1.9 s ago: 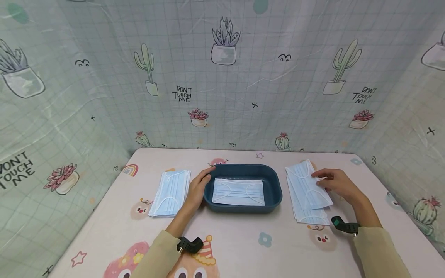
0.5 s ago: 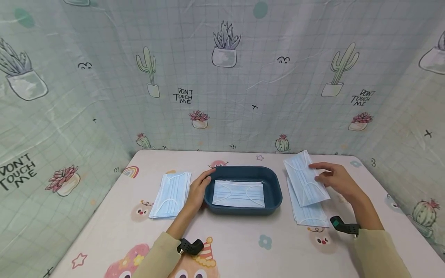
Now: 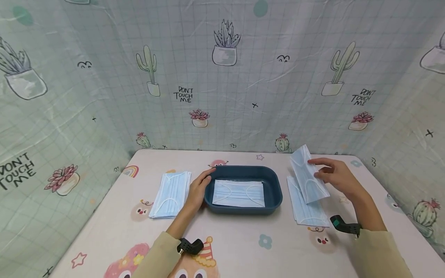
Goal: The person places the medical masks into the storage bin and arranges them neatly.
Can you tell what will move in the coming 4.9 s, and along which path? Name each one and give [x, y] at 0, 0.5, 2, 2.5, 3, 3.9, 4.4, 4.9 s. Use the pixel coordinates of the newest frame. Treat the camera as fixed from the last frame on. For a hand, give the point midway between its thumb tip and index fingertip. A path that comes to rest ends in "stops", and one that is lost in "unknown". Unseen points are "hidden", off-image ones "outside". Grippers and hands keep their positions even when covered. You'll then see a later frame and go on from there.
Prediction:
light blue medical mask: [309, 174] [305, 171] [278, 159] [264, 162] [250, 169] [242, 183] [240, 190] [240, 194]
right hand: [311, 167] [309, 165] [283, 154] [267, 156] [254, 157] [240, 172] [237, 180] [238, 184]

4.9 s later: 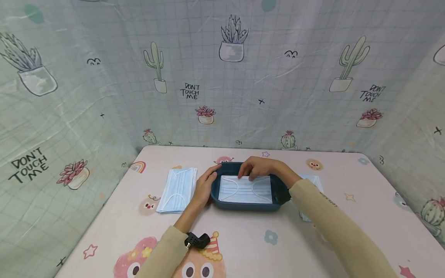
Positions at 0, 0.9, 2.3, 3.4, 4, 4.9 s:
light blue medical mask: [313, 182] [313, 182] [313, 182] [313, 182] [313, 182] [320, 194]
right hand: [244, 180] [242, 179] [289, 166] [318, 176] [316, 182] [316, 185]

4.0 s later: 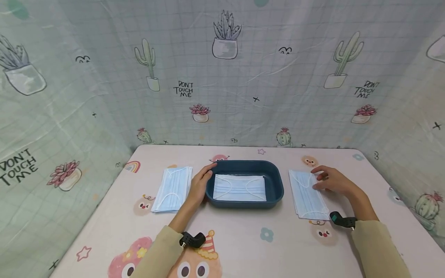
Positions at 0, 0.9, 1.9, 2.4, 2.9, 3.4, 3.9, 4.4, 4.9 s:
light blue medical mask: [308, 195] [310, 198] [314, 190] [313, 181] [312, 168] [311, 164] [302, 158] [286, 157] [263, 163]
right hand: [312, 180] [311, 183] [308, 172] [309, 168] [308, 161] [307, 157] [301, 153] [289, 148] [273, 151]

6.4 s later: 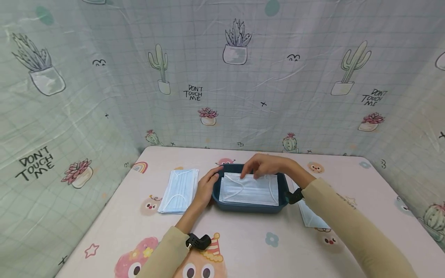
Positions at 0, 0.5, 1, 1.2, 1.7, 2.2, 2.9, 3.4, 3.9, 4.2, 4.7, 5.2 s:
right hand: [247, 179] [244, 181] [244, 180] [245, 180] [246, 181] [244, 181] [246, 175] [262, 166] [295, 167] [309, 169] [317, 178] [316, 186]

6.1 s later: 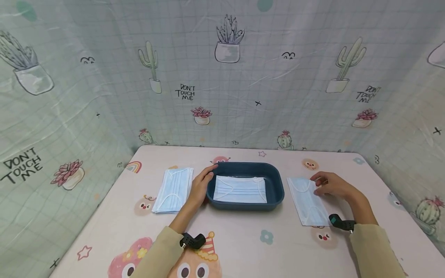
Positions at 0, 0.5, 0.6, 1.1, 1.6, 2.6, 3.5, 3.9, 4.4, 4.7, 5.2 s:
light blue medical mask: [308, 201] [309, 201] [310, 201] [307, 202] [309, 197] [309, 191] [307, 187] stops

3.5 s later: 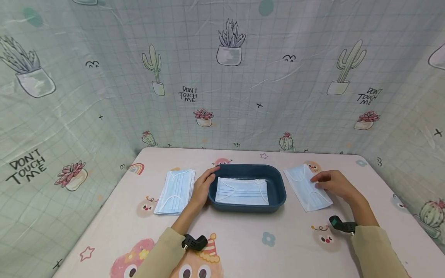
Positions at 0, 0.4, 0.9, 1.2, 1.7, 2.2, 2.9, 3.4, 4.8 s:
light blue medical mask: [308, 188] [308, 187] [308, 187] [308, 187] [307, 187] [307, 187] [308, 182] [308, 177] [307, 171]
right hand: [313, 184] [313, 183] [312, 183] [313, 183] [312, 183] [311, 182] [313, 176] [313, 170] [312, 164]

